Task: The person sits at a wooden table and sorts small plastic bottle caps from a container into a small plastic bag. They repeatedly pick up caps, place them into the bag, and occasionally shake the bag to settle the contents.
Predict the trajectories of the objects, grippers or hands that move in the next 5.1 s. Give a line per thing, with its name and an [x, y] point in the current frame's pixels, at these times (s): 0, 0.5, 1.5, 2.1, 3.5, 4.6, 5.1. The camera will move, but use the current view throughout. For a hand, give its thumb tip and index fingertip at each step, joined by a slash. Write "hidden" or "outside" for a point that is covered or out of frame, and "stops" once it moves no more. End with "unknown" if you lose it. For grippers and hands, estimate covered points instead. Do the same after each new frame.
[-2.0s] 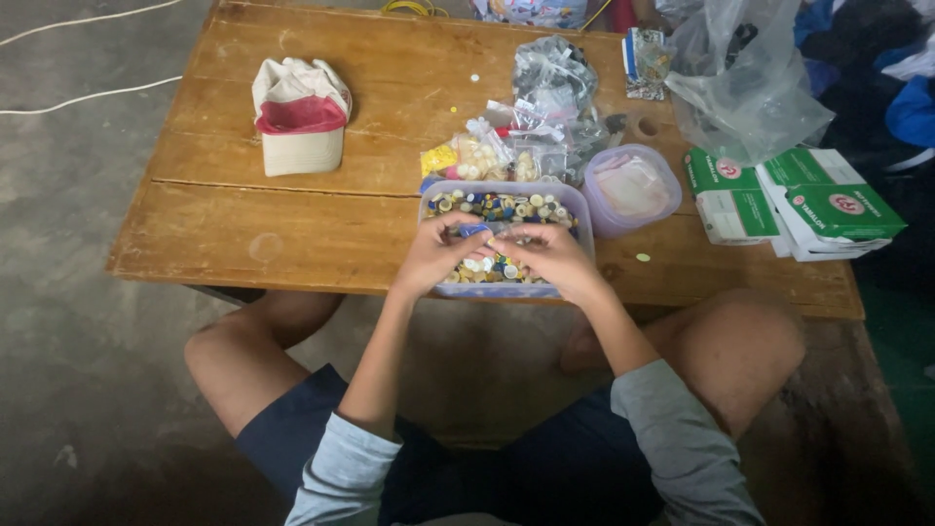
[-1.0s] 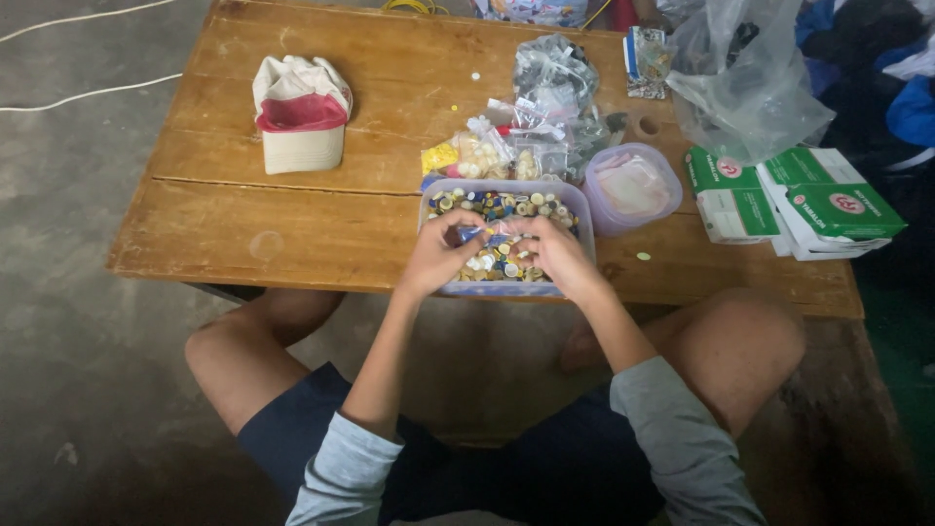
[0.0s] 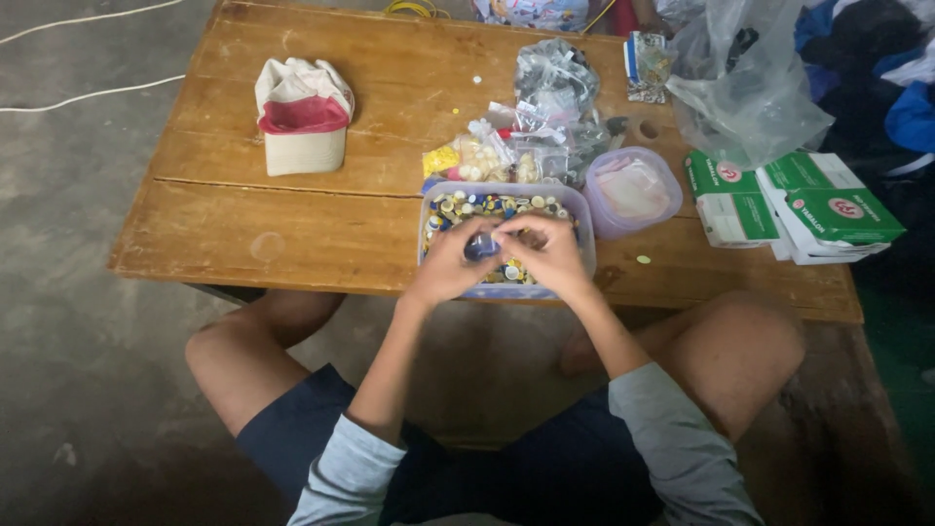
small clear plastic bag of blue caps: [481, 245] [458, 212] [463, 213] [467, 214] [481, 236] stops
left hand: [510, 259]/[506, 228] [465, 201]/[481, 207] [485, 215]/[472, 183] [486, 214]/[475, 202] [490, 252]/[480, 221] [485, 244]/[494, 230] [486, 243]/[493, 229]
right hand: [498, 237]/[496, 228] [522, 235]/[517, 221] [500, 232]/[498, 222] [494, 228]/[503, 217] [502, 257]/[502, 248] [511, 253]/[504, 245] [499, 276]/[502, 264]

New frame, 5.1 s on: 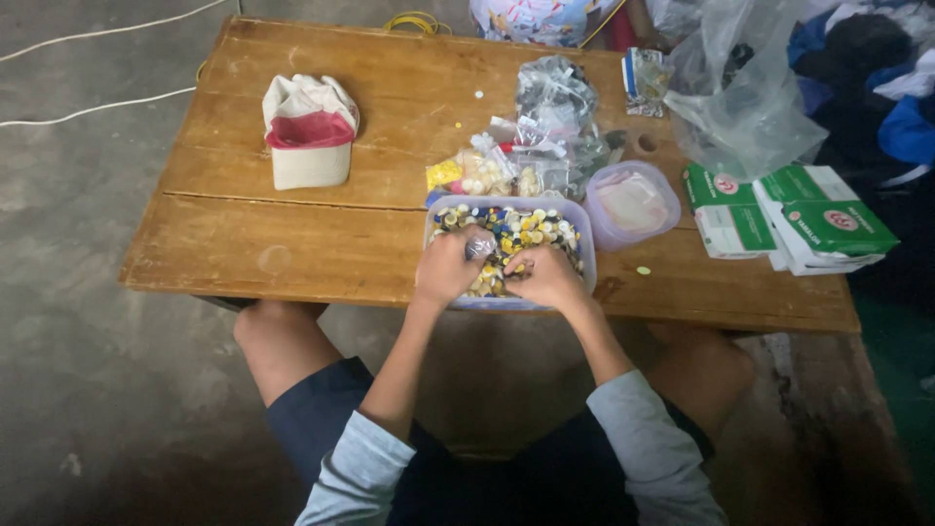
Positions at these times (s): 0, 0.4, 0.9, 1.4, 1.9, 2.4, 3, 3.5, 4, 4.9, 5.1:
small clear plastic bag of blue caps: [478, 248] [479, 250] [482, 253] [482, 246] [487, 256] [490, 255] [476, 236] [465, 227] [464, 228] [468, 289] [474, 287]
left hand: [486, 252]/[493, 238] [487, 254]/[496, 239] [495, 255]/[507, 238] [519, 265]/[506, 225] [507, 271]/[515, 239] [517, 275]/[507, 216] [508, 245]/[474, 227] [479, 220]/[475, 210] [481, 225]/[476, 202] [449, 265]/[468, 249] [478, 275]/[470, 249]
right hand: [499, 284]/[502, 272] [506, 273]/[504, 264] [513, 252]/[510, 245] [517, 247]/[516, 240] [504, 257]/[500, 250] [538, 241]/[526, 215] [530, 235]/[516, 220] [499, 220]/[499, 214] [510, 240]/[504, 237] stops

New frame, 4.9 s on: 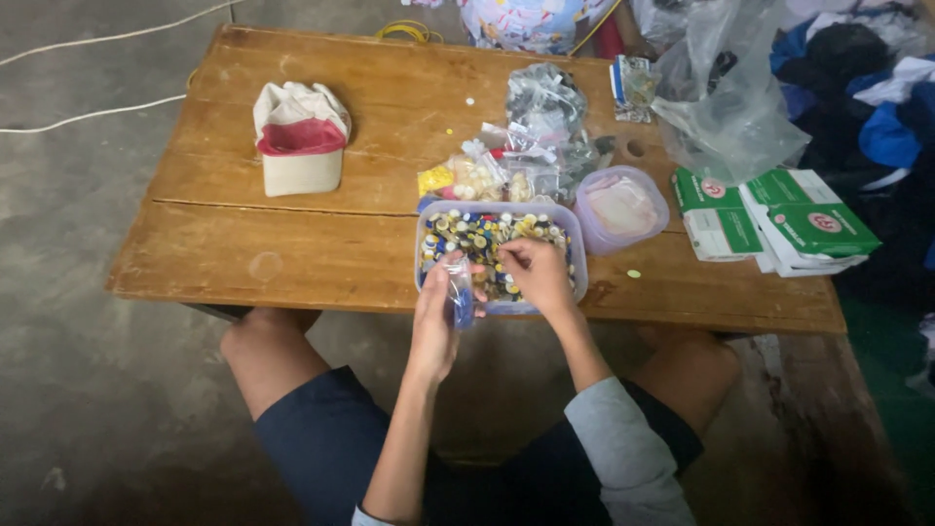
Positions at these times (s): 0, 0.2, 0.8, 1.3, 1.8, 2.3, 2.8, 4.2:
small clear plastic bag of blue caps: [460, 294] [466, 292] [455, 235] [463, 240] [466, 236] [467, 240] [467, 239] [467, 255]
small blue plastic cap: hidden hidden hidden hidden hidden hidden [516, 246] [494, 249]
left hand: [441, 270]/[460, 254] [469, 280]/[462, 254] [469, 229]/[455, 208] [474, 235]/[457, 230] [471, 237]/[459, 223] [478, 236]/[467, 223] [475, 235]/[477, 223] [493, 254]/[490, 238]
right hand: [499, 252]/[496, 247] [501, 251]/[498, 243] [505, 259]/[500, 242] [493, 282]/[498, 273] [493, 284]/[495, 268] [498, 250]/[493, 243] [520, 233]/[517, 226] [502, 252]/[495, 239]

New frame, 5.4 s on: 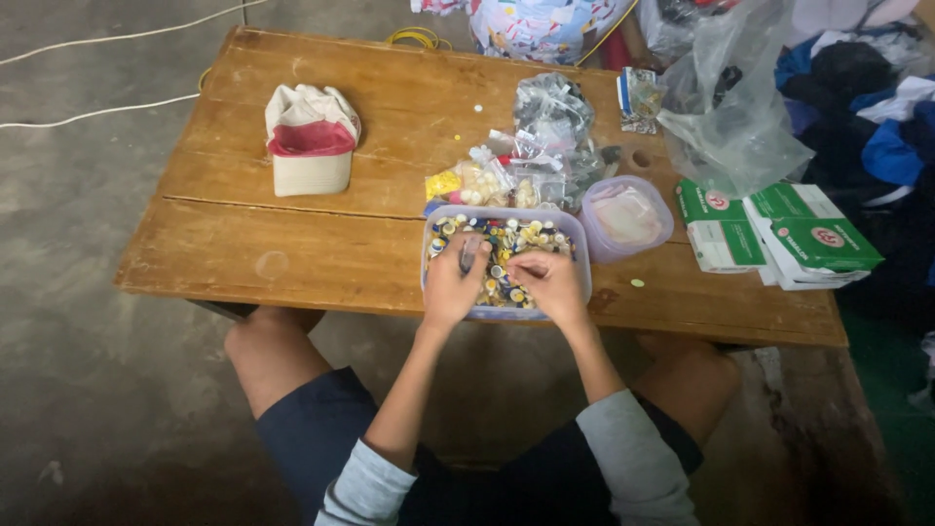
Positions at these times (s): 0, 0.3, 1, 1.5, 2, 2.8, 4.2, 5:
small clear plastic bag of blue caps: [470, 254] [472, 254] [478, 283] [498, 416] [489, 398] [492, 397] [505, 387] [512, 359]
left hand: [489, 244]/[484, 241] [492, 247]/[487, 242] [508, 289]/[489, 248] [515, 420]/[513, 388] [520, 400]/[504, 367] [512, 397]/[499, 364] [510, 390]/[511, 361] [495, 355]/[505, 343]
right hand: [511, 269]/[506, 257] [508, 278]/[501, 274] [529, 263]/[529, 258] [516, 414]/[508, 407] [523, 404]/[496, 379] [503, 406]/[498, 373] [535, 385]/[551, 328] [538, 356]/[575, 284]

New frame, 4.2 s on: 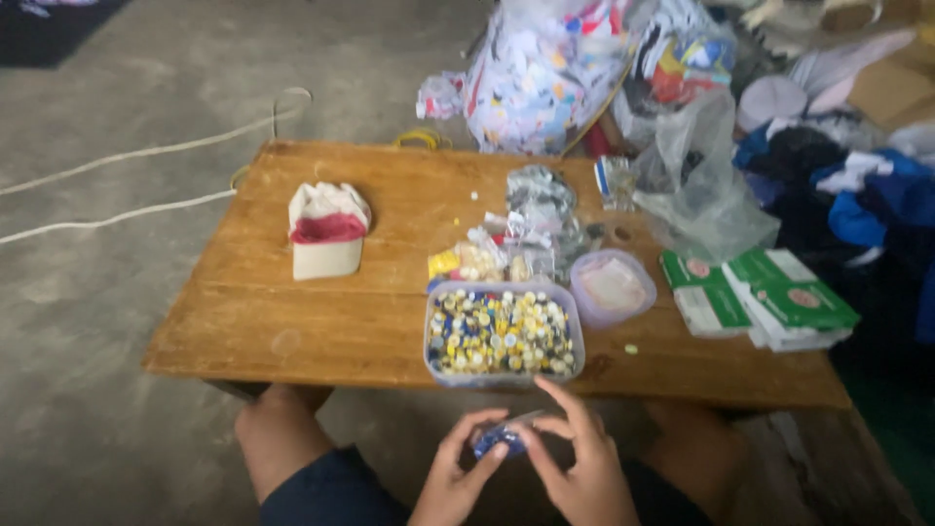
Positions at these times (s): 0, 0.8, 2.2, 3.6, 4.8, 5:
small clear plastic bag of blue caps: [500, 440] [504, 412] [450, 386] [459, 421] [466, 424] [466, 424]
left hand: [505, 443]/[506, 417] [490, 411]/[500, 400] [424, 361]/[455, 342] [432, 400]/[470, 397] [448, 398]/[483, 404] [449, 399]/[483, 405]
right hand: [526, 436]/[538, 381] [524, 405]/[555, 339] [516, 373]/[527, 361] [478, 328]/[467, 316] [496, 324]/[489, 313] [500, 323]/[493, 314]

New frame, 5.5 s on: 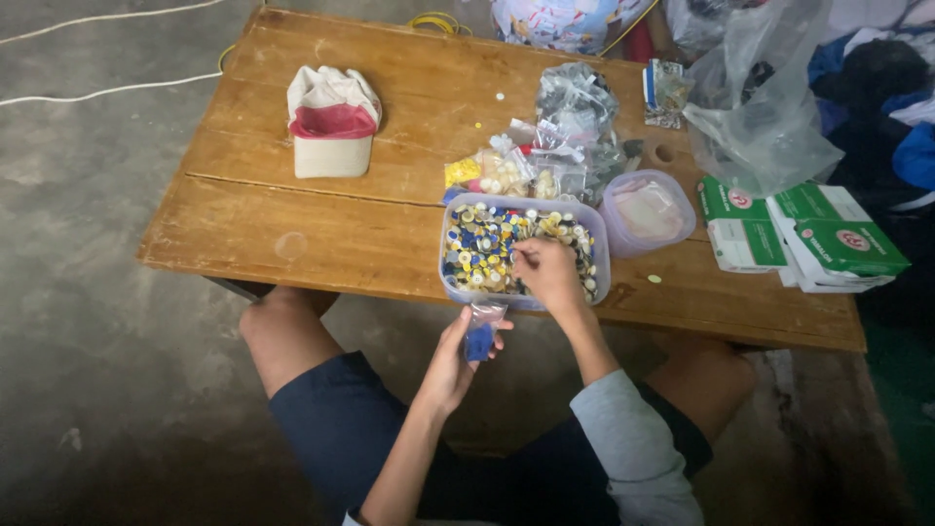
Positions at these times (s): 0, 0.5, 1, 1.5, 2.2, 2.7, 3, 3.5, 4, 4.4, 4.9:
small clear plastic bag of blue caps: [481, 335] [482, 331] [481, 330] [485, 327] [486, 327] [487, 327] [486, 327] [497, 327] [499, 331] [501, 335] [468, 316]
small blue plastic cap: hidden hidden hidden hidden hidden [509, 233] [514, 234] [525, 320] hidden hidden hidden
left hand: [466, 307]/[500, 316] [469, 303]/[503, 314] [468, 303]/[503, 315] [474, 305]/[500, 296] [475, 306]/[502, 298] [476, 307]/[503, 299] [476, 305]/[502, 296] [527, 346]/[505, 298] [530, 349]/[513, 308] [531, 350]/[516, 306] [445, 299]/[480, 305]
right hand: [516, 254]/[509, 247] [515, 252]/[507, 242] [513, 251]/[504, 245] [500, 259]/[492, 246] [503, 245]/[495, 250] [516, 234]/[512, 226] [521, 233]/[519, 225] [542, 319]/[528, 303] [534, 329]/[514, 314] [534, 332]/[519, 310] [492, 264]/[490, 259]

